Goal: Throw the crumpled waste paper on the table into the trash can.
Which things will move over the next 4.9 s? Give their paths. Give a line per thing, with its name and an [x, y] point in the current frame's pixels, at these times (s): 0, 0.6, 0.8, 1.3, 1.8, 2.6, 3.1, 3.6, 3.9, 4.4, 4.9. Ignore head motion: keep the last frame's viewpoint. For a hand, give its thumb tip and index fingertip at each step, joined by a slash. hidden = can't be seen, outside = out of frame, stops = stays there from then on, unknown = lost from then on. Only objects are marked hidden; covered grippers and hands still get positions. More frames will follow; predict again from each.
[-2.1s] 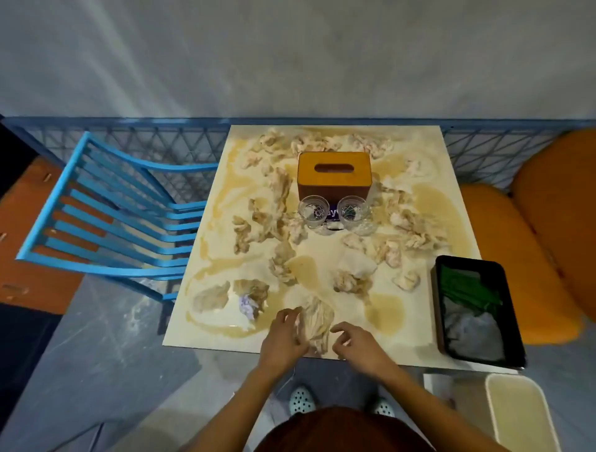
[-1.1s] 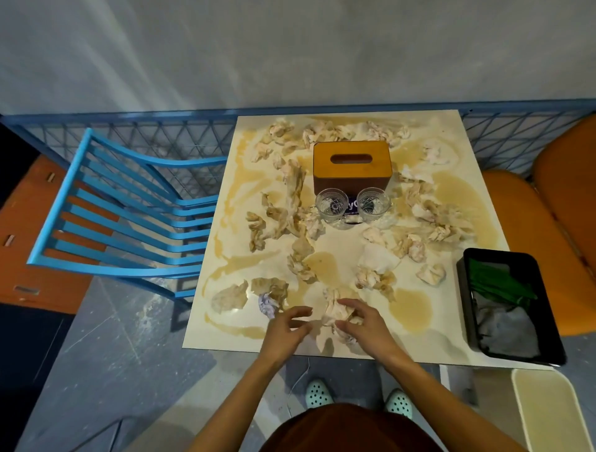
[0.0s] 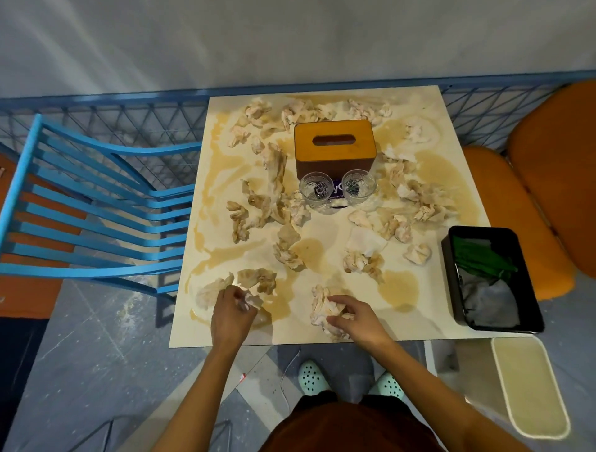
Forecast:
large crumpled beige tissue: [328, 310] [431, 359] [493, 393] [588, 429] [538, 399] [530, 374] hidden hidden hidden hidden hidden
small purple-white paper wad: [250, 300] [384, 330] [454, 355] [554, 389] [527, 368] [518, 354] hidden hidden hidden hidden hidden
flat soggy pale tissue: [211, 292] [211, 292] [211, 292] [211, 292] [211, 292] [211, 292] [211, 292] [211, 292] [211, 292] [211, 292] [225, 298]
left hand: [255, 305]/[247, 298] [390, 340]/[391, 328] [464, 367]/[460, 354] [563, 396]/[560, 386] [534, 370]/[530, 361] [516, 390]/[524, 392] [531, 393]/[551, 398] [437, 370]/[457, 371] [354, 356]/[368, 354] [233, 312]/[227, 289] [222, 302]/[221, 295]
right hand: [328, 319]/[327, 300] [434, 357]/[435, 349] [501, 394]/[499, 385] outside/[593, 425] [545, 407]/[540, 400] [552, 405]/[548, 403] [579, 412]/[571, 414] [500, 375]/[501, 385] [410, 348]/[410, 357] [289, 304]/[274, 285] [274, 286]/[252, 280]

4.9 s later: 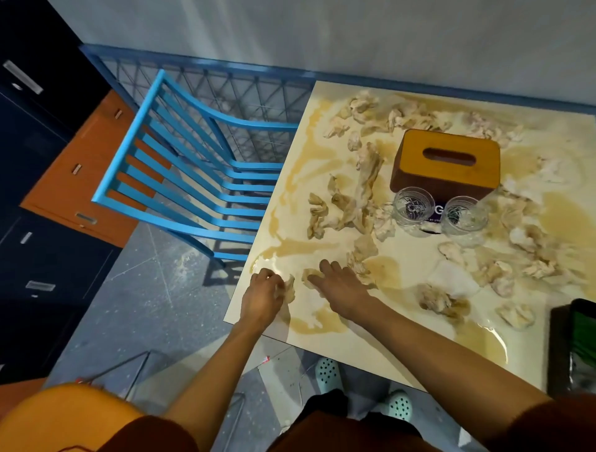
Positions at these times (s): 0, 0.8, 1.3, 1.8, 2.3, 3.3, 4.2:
flat soggy pale tissue: [284, 289] [323, 237] [331, 234] [355, 262] [491, 365] outside hidden
soggy brown tissue: [312, 278] [347, 264] [361, 270] [387, 281] [503, 385] outside hidden
left hand: [282, 293]/[281, 286] [315, 239]/[317, 236] [319, 232]/[320, 236] [348, 260]/[354, 257] [491, 367]/[503, 360] outside outside
right hand: [339, 295]/[317, 281] [351, 266]/[345, 261] [365, 273]/[363, 263] [396, 282]/[398, 278] [521, 404]/[535, 402] outside outside

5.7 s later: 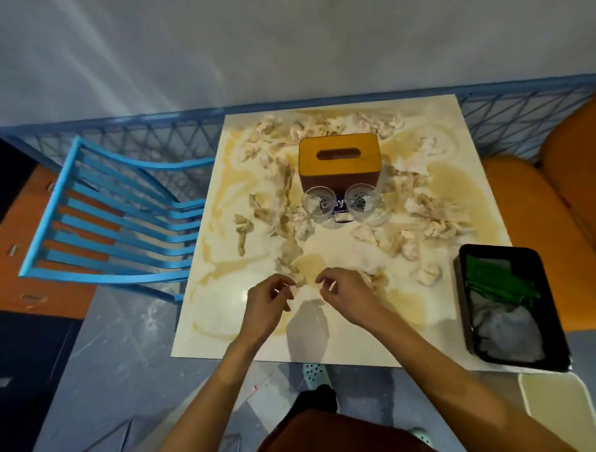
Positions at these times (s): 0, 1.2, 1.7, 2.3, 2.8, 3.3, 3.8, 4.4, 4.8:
twisted stained tissue: [242, 231] [239, 234] [280, 251] [446, 329] outside [575, 403] [564, 415] hidden hidden
crumpled stained tissue: [288, 266] [279, 258] [319, 263] [479, 343] outside outside outside hidden hidden
left hand: [283, 292]/[294, 288] [237, 237]/[243, 234] [290, 256]/[286, 250] [450, 336]/[457, 332] outside [573, 410]/[576, 400] [563, 422]/[569, 419] outside [589, 428]/outside
right hand: [322, 291]/[315, 285] [280, 263]/[276, 253] [327, 268]/[319, 254] [464, 346]/[470, 335] outside outside outside outside outside

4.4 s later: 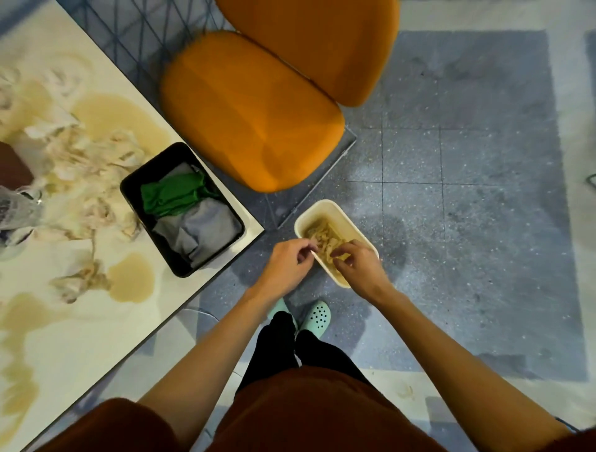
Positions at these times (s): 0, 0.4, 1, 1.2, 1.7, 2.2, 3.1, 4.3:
left hand: [311, 256]/[319, 254] [255, 274]/[263, 270] [54, 338]/[54, 333] outside outside outside outside outside
right hand: [336, 261]/[332, 257] [283, 270]/[283, 271] [101, 312]/[101, 315] [7, 337]/[4, 342] outside outside outside outside

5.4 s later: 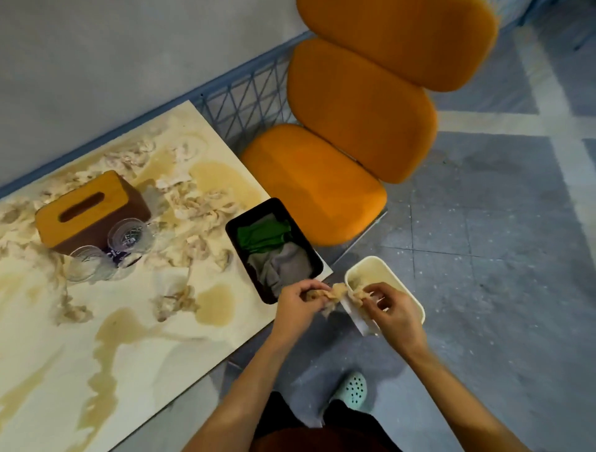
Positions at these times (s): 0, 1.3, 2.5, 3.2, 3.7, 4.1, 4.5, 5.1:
ragged brownish tissue: [331, 295] [380, 293] hidden hidden hidden hidden hidden hidden
crumpled off-white tissue: [360, 308] [390, 303] hidden hidden hidden hidden hidden hidden
flat white napkin: [171, 280] [171, 280] [171, 280] [171, 280] [148, 291] [185, 285] [168, 290] [145, 306]
stained tissue wad: [175, 304] [175, 304] [175, 304] [167, 309] [167, 295] [189, 295] [189, 299] [187, 310]
left hand: [325, 303]/[330, 293] [366, 301]/[372, 298] [185, 358]/[196, 350] [70, 341]/[70, 326] [125, 301]/[132, 291] [162, 299]/[173, 278] [149, 292]/[152, 288] [134, 308]/[138, 289]
right hand: [363, 301]/[364, 295] [402, 302]/[401, 302] [223, 330]/[220, 337] [154, 315]/[154, 304] [152, 300]/[153, 294] [184, 286]/[184, 281] [177, 308]/[182, 290] [177, 316]/[180, 304]

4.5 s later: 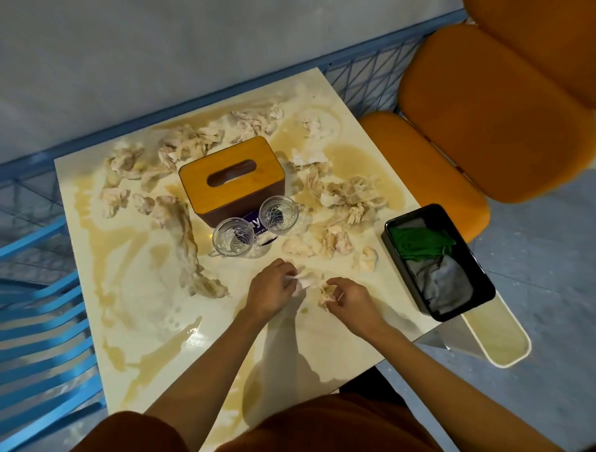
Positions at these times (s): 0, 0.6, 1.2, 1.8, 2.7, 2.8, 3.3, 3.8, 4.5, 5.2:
flat white napkin: [305, 280] [290, 294] [306, 298] [410, 317] [522, 310] [521, 310] [536, 320] hidden hidden hidden
stained tissue wad: [327, 294] [320, 303] [331, 300] [419, 322] [516, 341] [514, 346] hidden hidden hidden hidden
left hand: [295, 281]/[296, 276] [284, 296]/[285, 276] [300, 289]/[304, 277] [400, 304]/[411, 299] [508, 313]/[509, 303] [507, 318]/[506, 308] [509, 325]/[518, 324] [533, 327]/[543, 327] [381, 292]/[389, 284] [346, 256]/[342, 241]
right hand: [328, 305]/[327, 284] [323, 311]/[321, 297] [335, 298]/[336, 292] [440, 316]/[437, 318] [539, 346]/[545, 342] [537, 349]/[543, 345] [536, 339]/[535, 335] [553, 324]/[550, 325] [422, 298]/[411, 287] [374, 274]/[363, 258]

